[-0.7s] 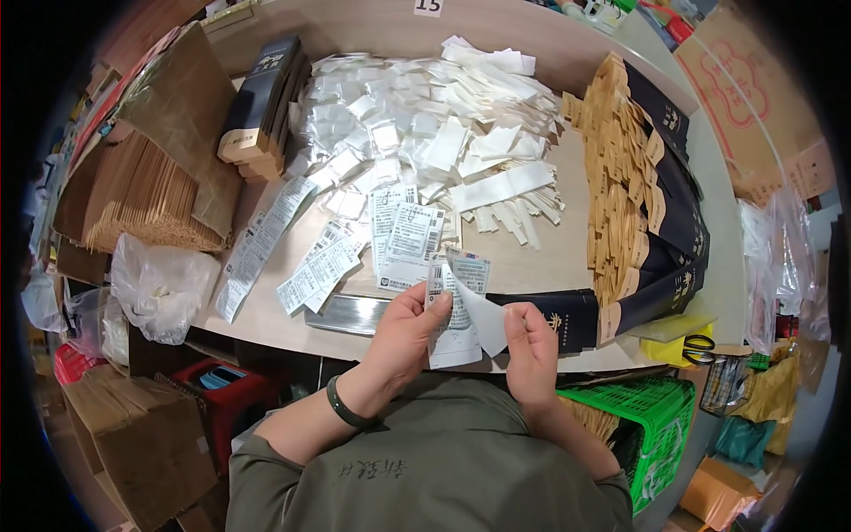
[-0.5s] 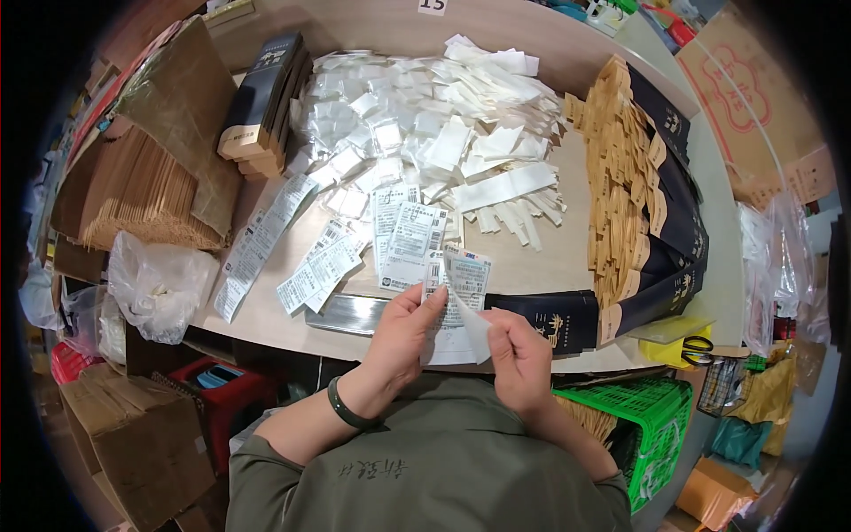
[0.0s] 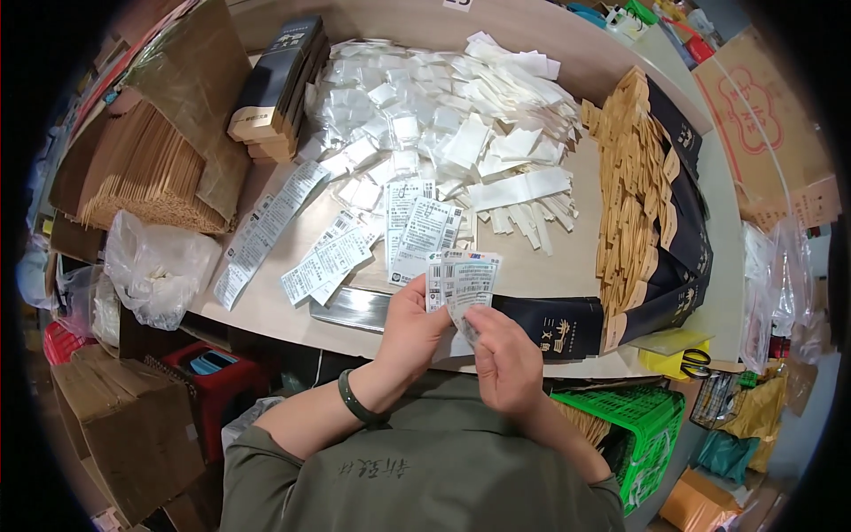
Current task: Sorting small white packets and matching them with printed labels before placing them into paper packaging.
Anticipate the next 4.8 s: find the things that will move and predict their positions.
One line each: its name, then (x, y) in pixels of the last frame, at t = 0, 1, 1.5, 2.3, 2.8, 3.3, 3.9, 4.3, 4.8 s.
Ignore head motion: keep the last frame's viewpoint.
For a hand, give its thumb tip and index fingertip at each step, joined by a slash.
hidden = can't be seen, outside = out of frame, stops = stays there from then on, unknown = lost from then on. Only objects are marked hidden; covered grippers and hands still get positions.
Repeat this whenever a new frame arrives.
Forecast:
small stack of printed shipping labels: (461, 293) (512, 284) (443, 267) (447, 257) (420, 251) (416, 242) (458, 219) (460, 244) (462, 254)
bunch of narrow printed labels: (326, 261) (326, 261) (335, 235) (328, 225) (308, 226) (330, 237) (326, 224) (357, 231) (352, 210)
printed labels with pen marks: (420, 231) (420, 231) (420, 231) (420, 231) (404, 247) (405, 255) (437, 250) (424, 261) (418, 264)
left hand: (462, 302)/(464, 276) (348, 278)/(331, 250) (340, 284)/(315, 250) (345, 279)/(315, 231) (323, 259)/(313, 239) (344, 249)/(353, 239) (341, 244)/(340, 221) (376, 257)/(384, 247) (387, 260)/(391, 248)
right hand: (481, 342)/(481, 335) (526, 282)/(517, 264) (461, 255)/(458, 252) (471, 252)/(458, 255) (443, 245)/(451, 243) (434, 231)/(432, 232) (483, 210)/(468, 208) (478, 227)/(454, 216) (474, 241)/(447, 229)

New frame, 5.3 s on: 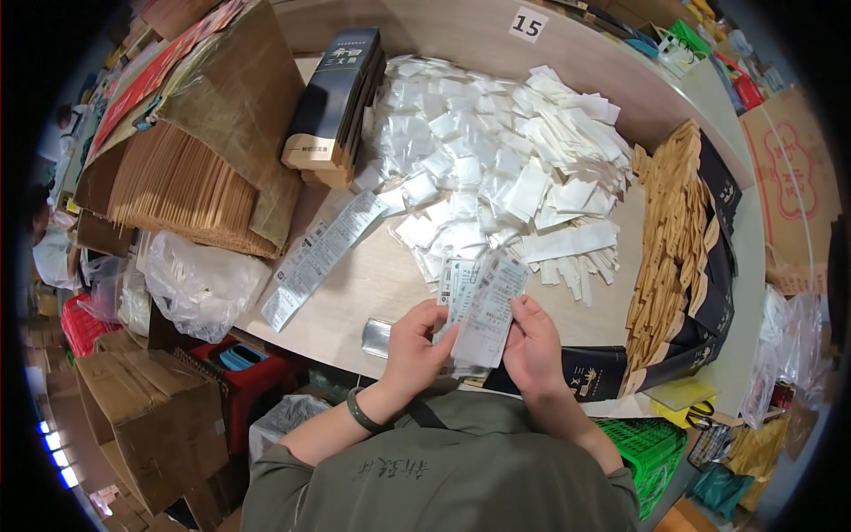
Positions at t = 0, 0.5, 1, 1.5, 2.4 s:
small stack of printed shipping labels: (489, 310) (518, 301) (545, 343) (494, 329) (471, 320)
bunch of narrow printed labels: (431, 278) (435, 283) (447, 286) (464, 279) (463, 264)
printed labels with pen marks: (460, 295) (506, 285) (523, 311) (521, 282) (576, 307)
left hand: (457, 323)/(457, 312) (418, 286)/(433, 279) (433, 293)/(444, 280) (468, 311)/(471, 301) (443, 289)/(450, 284)
right hand: (519, 301)/(502, 290) (549, 296)/(536, 295) (565, 315)/(544, 305) (529, 317)/(519, 312) (573, 322)/(595, 284)

